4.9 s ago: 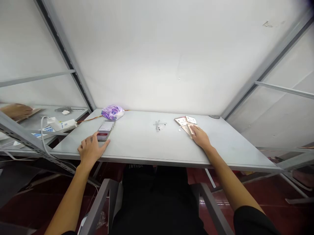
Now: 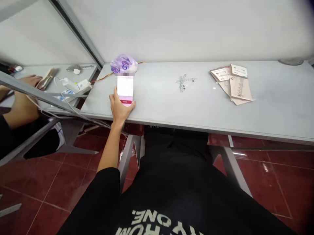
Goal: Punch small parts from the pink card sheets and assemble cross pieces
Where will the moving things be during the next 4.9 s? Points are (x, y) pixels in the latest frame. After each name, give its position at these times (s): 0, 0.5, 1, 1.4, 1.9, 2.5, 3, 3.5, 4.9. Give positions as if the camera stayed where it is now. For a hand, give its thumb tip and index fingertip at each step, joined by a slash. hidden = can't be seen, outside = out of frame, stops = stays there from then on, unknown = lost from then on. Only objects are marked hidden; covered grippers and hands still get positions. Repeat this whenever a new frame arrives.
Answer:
smartphone: (125, 89) (124, 92) (123, 90) (124, 90) (124, 91) (124, 91) (115, 94) stops
pink card sheet with teal-edged label: (240, 84) (240, 84) (240, 84) (240, 84) (240, 84) (240, 84) (240, 78) (245, 83) (252, 80)
left hand: (132, 104)/(117, 90) (133, 105)/(117, 89) (132, 103)/(113, 88) (133, 103)/(114, 87) (133, 103)/(115, 88) (133, 104)/(115, 89) (123, 101)/(103, 89) (119, 100)/(104, 91) (120, 102)/(112, 92)

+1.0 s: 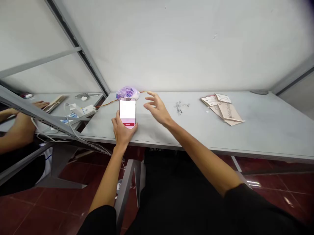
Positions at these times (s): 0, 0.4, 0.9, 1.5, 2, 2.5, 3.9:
smartphone: (128, 113) (129, 113) (128, 113) (129, 114) (119, 116) stops
pink card sheet with teal-edged label: (228, 108) (228, 108) (228, 108) (228, 108) (227, 103) (232, 107) (237, 105)
left hand: (136, 124)/(119, 111) (137, 125)/(120, 111) (136, 125)/(121, 111) (136, 125)/(120, 112) (126, 123)/(109, 112) (123, 121)/(110, 113) (125, 124)/(118, 115)
right hand: (139, 106)/(141, 94) (134, 106)/(133, 99) (133, 112)/(133, 98) (140, 111)/(143, 97) (217, 109)/(222, 103) (227, 114)/(234, 106) (253, 111)/(243, 103)

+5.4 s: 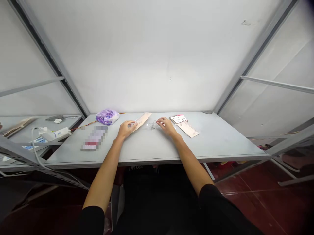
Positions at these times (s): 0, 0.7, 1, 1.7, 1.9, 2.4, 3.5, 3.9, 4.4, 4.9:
pink card sheet with teal-edged label: (140, 121) (144, 122) (131, 122) (131, 120) (132, 121) (127, 124) stops
pink card sheet with dark-edged label: (185, 126) (185, 126) (183, 122) (182, 123) (181, 122) (157, 124) (148, 122) (148, 128) (151, 127) (145, 119)
small clear cross piece: (154, 124) (143, 122) hidden hidden hidden hidden hidden hidden hidden hidden
left hand: (137, 124)/(136, 123) (140, 124)/(139, 124) (132, 126)/(129, 123) (131, 126)/(131, 122) (131, 125)/(131, 121) (142, 126)/(142, 121) (143, 126)/(141, 121) (144, 128)/(144, 127) (144, 132)/(147, 127) (139, 124)/(141, 118)
right hand: (158, 122)/(156, 123) (146, 123)/(143, 123) (178, 122)/(182, 118) (179, 126)/(181, 121) (180, 126)/(180, 123) (164, 124)/(157, 123) (155, 129)/(158, 128) stops

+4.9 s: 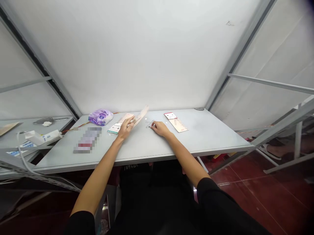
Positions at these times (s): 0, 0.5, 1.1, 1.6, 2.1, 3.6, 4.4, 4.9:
pink card sheet with dark-edged label: (138, 118) (135, 121) (136, 120) (137, 120) (139, 121) (132, 115) (123, 119) (123, 119)
pink card sheet with red-edged label: (176, 122) (176, 122) (176, 122) (176, 122) (176, 122) (176, 122) (147, 117) (140, 115)
left hand: (133, 123)/(135, 117) (133, 126)/(131, 122) (132, 125)/(131, 121) (132, 125)/(131, 121) (132, 124)/(132, 122) (129, 122)/(127, 117) (138, 121)/(137, 115) (139, 125)/(138, 119)
right hand: (151, 127)/(152, 127) (153, 127)/(152, 127) (151, 130)/(151, 127) (152, 127)/(152, 127) (154, 123)/(153, 123) (157, 118)/(158, 116) (149, 120)/(144, 120) (149, 126)/(149, 121)

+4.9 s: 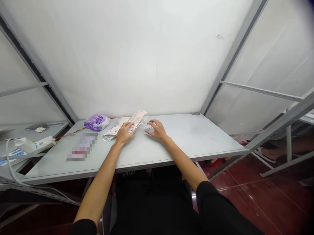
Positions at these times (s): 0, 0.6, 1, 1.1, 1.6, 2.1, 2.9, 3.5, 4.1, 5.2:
pink card sheet with red-edged label: (136, 121) (137, 126) (142, 128) (142, 129) (143, 128) (122, 125) (117, 127) (119, 125) (139, 126) (135, 125)
left hand: (135, 131)/(135, 125) (135, 130)/(135, 128) (137, 131)/(138, 130) (137, 131)/(139, 130) (139, 131)/(139, 129) (124, 129)/(121, 125) (146, 139)/(143, 130) (120, 130)/(116, 125) (136, 131)/(134, 127) (134, 129)/(132, 127)
right hand: (146, 132)/(145, 126) (153, 127)/(152, 127) (146, 130)/(144, 130) (146, 129)/(144, 129) (145, 130)/(143, 128) (145, 135)/(147, 129) (146, 136)/(149, 127) (149, 134)/(148, 132) (147, 132)/(146, 124) (153, 126)/(149, 126)

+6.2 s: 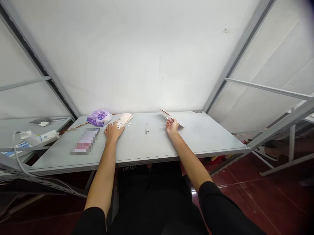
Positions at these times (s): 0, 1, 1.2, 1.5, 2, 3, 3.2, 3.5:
pink card sheet with dark-edged label: (123, 121) (144, 123) (142, 123) (143, 124) (144, 125) (134, 117) (148, 123) (163, 115)
pink card sheet with red-edged label: (172, 118) (181, 123) stops
small clear cross piece: hidden (144, 122) (144, 122) (144, 125) (144, 126) (148, 127) stops
left hand: (123, 126)/(116, 122) (138, 124)/(138, 122) (135, 122)/(135, 122) (137, 124)/(136, 123) (138, 125)/(137, 124) (132, 122)/(129, 119) (140, 127)/(140, 123) (126, 124)/(125, 121)
right hand: (174, 119)/(172, 119) (145, 133)/(144, 126) (145, 132)/(145, 129) (146, 131)/(145, 128) (147, 131)/(146, 127) (149, 128)/(149, 128) (151, 122)/(151, 127) (164, 117)/(164, 120)

